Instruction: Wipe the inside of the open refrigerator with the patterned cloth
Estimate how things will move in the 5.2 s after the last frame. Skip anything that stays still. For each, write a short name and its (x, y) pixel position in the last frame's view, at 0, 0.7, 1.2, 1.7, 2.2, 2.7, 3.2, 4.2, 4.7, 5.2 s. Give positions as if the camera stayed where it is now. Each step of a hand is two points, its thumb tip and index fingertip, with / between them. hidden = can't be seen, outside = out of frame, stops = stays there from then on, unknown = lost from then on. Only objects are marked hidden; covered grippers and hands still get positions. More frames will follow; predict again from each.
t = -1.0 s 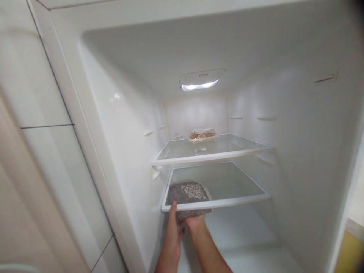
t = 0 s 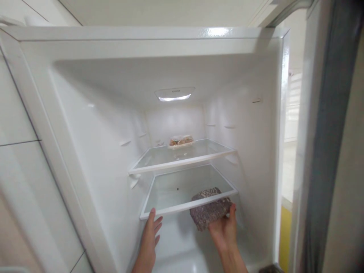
brown patterned cloth: (210, 208) (202, 189) (161, 198) (174, 199) (188, 199) (190, 193) (194, 177) (210, 221) (223, 188) (214, 176)
left hand: (153, 210)/(155, 213) (151, 211)/(158, 208) (154, 213)/(160, 209) (152, 210)/(154, 205) (152, 211)/(156, 206) (152, 211)/(163, 211) (154, 208)/(169, 212) (153, 208)/(162, 222) (152, 208)/(164, 224) (154, 204)/(161, 211)
right hand: (231, 202)/(219, 197) (214, 186)/(208, 182) (170, 191)/(163, 192) unknown

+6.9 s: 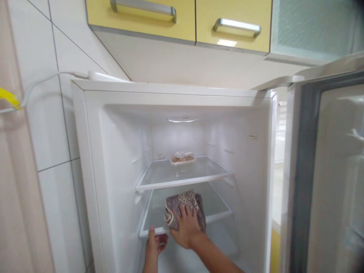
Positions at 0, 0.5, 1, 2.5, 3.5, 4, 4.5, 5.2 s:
brown patterned cloth: (185, 211) (163, 209) (213, 197) (202, 187) (160, 209) (163, 191) (186, 185) (198, 205)
right hand: (168, 229)/(173, 211) (149, 224)/(151, 213) (203, 202)/(205, 195) (186, 192)/(189, 185) (143, 226)/(145, 219) (148, 202)/(152, 194) (177, 194)/(178, 189) (191, 221)/(187, 210)

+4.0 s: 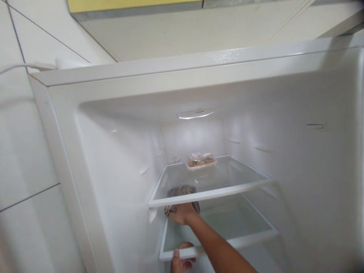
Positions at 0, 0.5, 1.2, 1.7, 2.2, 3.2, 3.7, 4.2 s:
brown patterned cloth: (181, 199) (207, 191) (227, 220) (227, 205) (227, 194) (254, 221) (242, 207) (232, 197)
right hand: (166, 213)/(170, 201) (199, 203)/(199, 195) (220, 243)/(212, 225) unknown

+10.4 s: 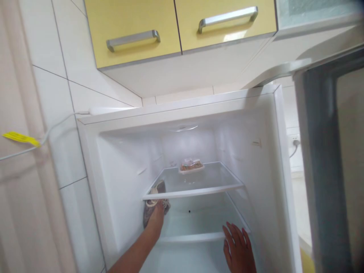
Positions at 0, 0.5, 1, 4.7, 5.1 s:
brown patterned cloth: hidden hidden (156, 209) (195, 180) (176, 182)

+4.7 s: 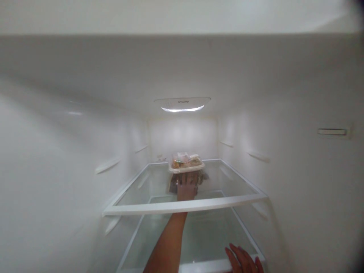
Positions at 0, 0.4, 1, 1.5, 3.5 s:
brown patterned cloth: (187, 180) (162, 182) (193, 180) (190, 182) (268, 245)
left hand: (196, 187)/(198, 175) (174, 181)/(164, 171) (202, 183)/(200, 171) (194, 190)/(203, 186) (304, 241)/(267, 218)

